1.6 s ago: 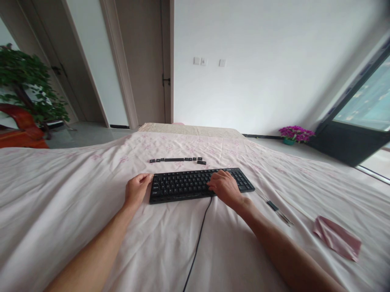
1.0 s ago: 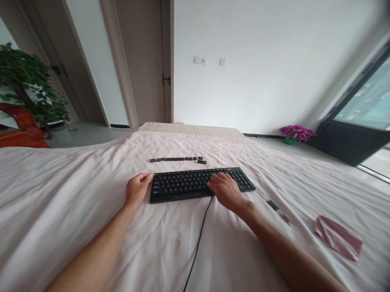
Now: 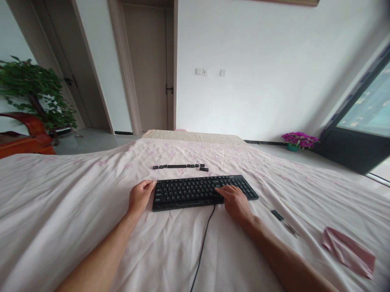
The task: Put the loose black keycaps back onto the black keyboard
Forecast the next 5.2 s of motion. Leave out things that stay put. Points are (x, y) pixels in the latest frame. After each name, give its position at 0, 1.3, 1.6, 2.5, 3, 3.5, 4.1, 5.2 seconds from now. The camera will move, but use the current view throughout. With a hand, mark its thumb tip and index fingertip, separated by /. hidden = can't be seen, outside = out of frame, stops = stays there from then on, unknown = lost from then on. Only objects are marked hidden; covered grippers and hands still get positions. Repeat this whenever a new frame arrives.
black wired keyboard: (204, 191) (195, 191) stops
right hand: (226, 194)/(215, 189) (242, 185)/(243, 179) (242, 185)/(241, 179) (242, 185)/(242, 179) (242, 185)/(241, 179) (242, 186)/(241, 179) (243, 186)/(240, 180) (231, 179)/(229, 174)

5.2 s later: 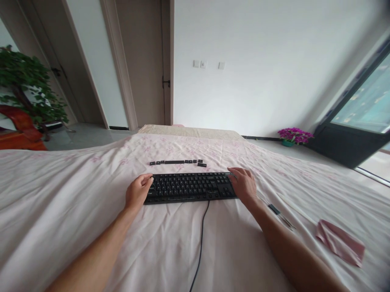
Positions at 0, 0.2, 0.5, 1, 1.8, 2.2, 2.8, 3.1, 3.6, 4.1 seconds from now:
wide black keycap: (202, 165) (202, 165) (202, 165) (202, 164) (217, 183) (216, 187) (215, 190) (214, 190) hidden hidden
right hand: (230, 174)/(228, 170) (214, 167)/(212, 166) (206, 164)/(204, 163) (204, 165)/(202, 164) (220, 187)/(216, 183) (220, 189)/(215, 189) (218, 190)/(214, 192) (218, 190)/(213, 193) (218, 191)/(216, 197) (220, 194)/(214, 196)

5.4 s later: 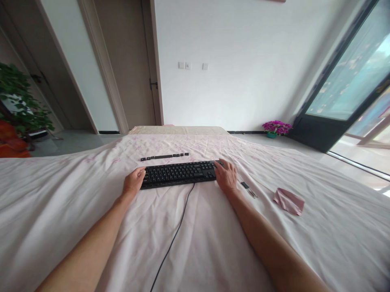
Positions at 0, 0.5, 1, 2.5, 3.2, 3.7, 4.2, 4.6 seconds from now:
left hand: (145, 172)/(146, 168) (144, 173)/(147, 169) (144, 173)/(147, 169) (141, 174)/(146, 169) (143, 173)/(148, 169) (139, 163)/(140, 160) (143, 161)/(144, 159) (145, 158)/(146, 158)
right hand: (216, 170)/(214, 163) (199, 182)/(194, 175) (203, 176)/(197, 171) (220, 167)/(222, 162) (221, 166)/(224, 161) (220, 166)/(223, 161) stops

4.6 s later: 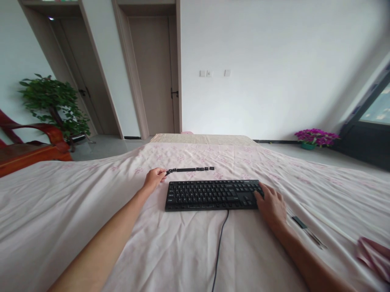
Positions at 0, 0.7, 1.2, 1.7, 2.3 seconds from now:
small black keycap: (167, 173) (181, 191) (178, 194) (171, 205) hidden
left hand: (166, 172)/(167, 172) (181, 190)/(180, 186) (173, 186)/(175, 187) (166, 188)/(170, 183) (166, 190)/(170, 182)
right hand: (257, 190)/(259, 182) (186, 193)/(182, 189) (184, 195)/(180, 193) (173, 204)/(172, 201) (170, 204)/(169, 204)

